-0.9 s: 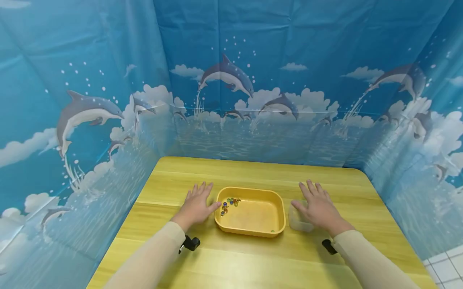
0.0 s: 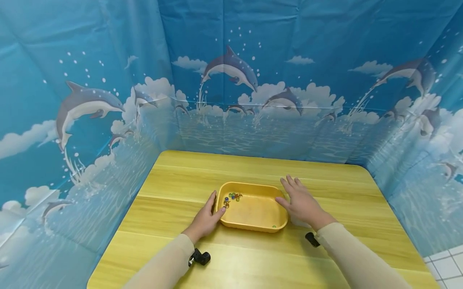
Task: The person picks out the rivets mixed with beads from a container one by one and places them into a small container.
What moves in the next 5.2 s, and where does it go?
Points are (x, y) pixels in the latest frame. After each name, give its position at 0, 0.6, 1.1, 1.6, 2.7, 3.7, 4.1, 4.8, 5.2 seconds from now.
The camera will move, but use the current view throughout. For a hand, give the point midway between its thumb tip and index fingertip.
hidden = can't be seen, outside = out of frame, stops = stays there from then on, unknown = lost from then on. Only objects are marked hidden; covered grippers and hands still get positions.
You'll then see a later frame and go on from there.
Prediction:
small metal rivet: hidden hidden hidden hidden hidden (239, 202) (239, 200) (248, 190) (258, 187)
right hand: (285, 189) (259, 194) (249, 190) (247, 193) (248, 199) (246, 204) (247, 200) (255, 191) (265, 187)

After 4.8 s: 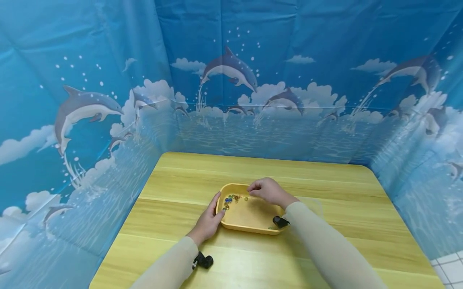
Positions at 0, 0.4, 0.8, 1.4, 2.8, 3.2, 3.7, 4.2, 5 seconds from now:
small metal rivet: (249, 191) (258, 188) (279, 189) (307, 198) (308, 205) hidden hidden hidden hidden
right hand: (256, 192) (266, 189) (285, 188) (314, 200) (317, 206) (312, 203) (283, 196) (258, 196) (244, 202)

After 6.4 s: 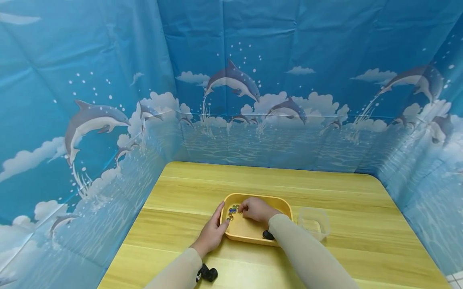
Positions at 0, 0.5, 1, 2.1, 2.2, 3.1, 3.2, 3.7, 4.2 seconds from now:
small metal rivet: hidden hidden hidden (241, 216) (241, 216) (242, 209) (242, 209) (252, 205) (278, 203)
right hand: (247, 214) (247, 217) (249, 217) (249, 218) (249, 218) (250, 211) (250, 209) (259, 206) (285, 204)

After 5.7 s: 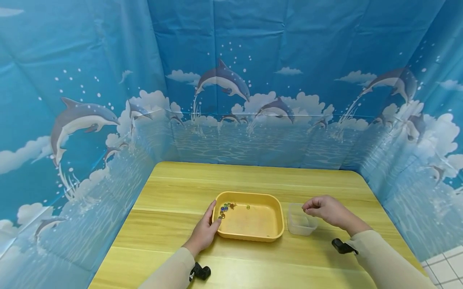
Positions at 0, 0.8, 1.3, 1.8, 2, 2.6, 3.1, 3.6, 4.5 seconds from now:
right hand: (311, 212) (312, 212) (303, 208) (266, 203) (255, 203) (243, 205) (240, 207) (241, 207) (242, 212)

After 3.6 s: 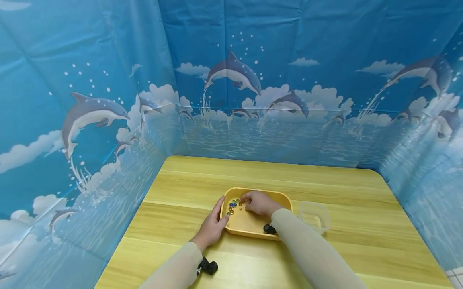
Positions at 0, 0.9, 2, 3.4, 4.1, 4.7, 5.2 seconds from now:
small metal rivet: hidden hidden (245, 209) (255, 200) (289, 200) (313, 208) hidden
right hand: (250, 204) (251, 209) (254, 211) (261, 201) (295, 200) (319, 210) (317, 209)

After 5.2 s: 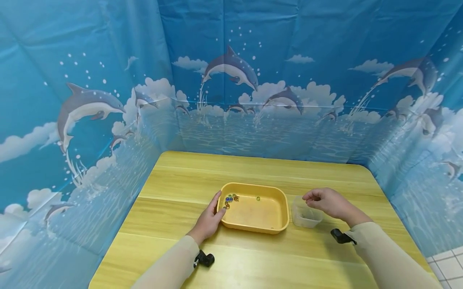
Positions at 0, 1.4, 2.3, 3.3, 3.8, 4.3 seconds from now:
right hand: (311, 202) (251, 196) (244, 202) (245, 204) stops

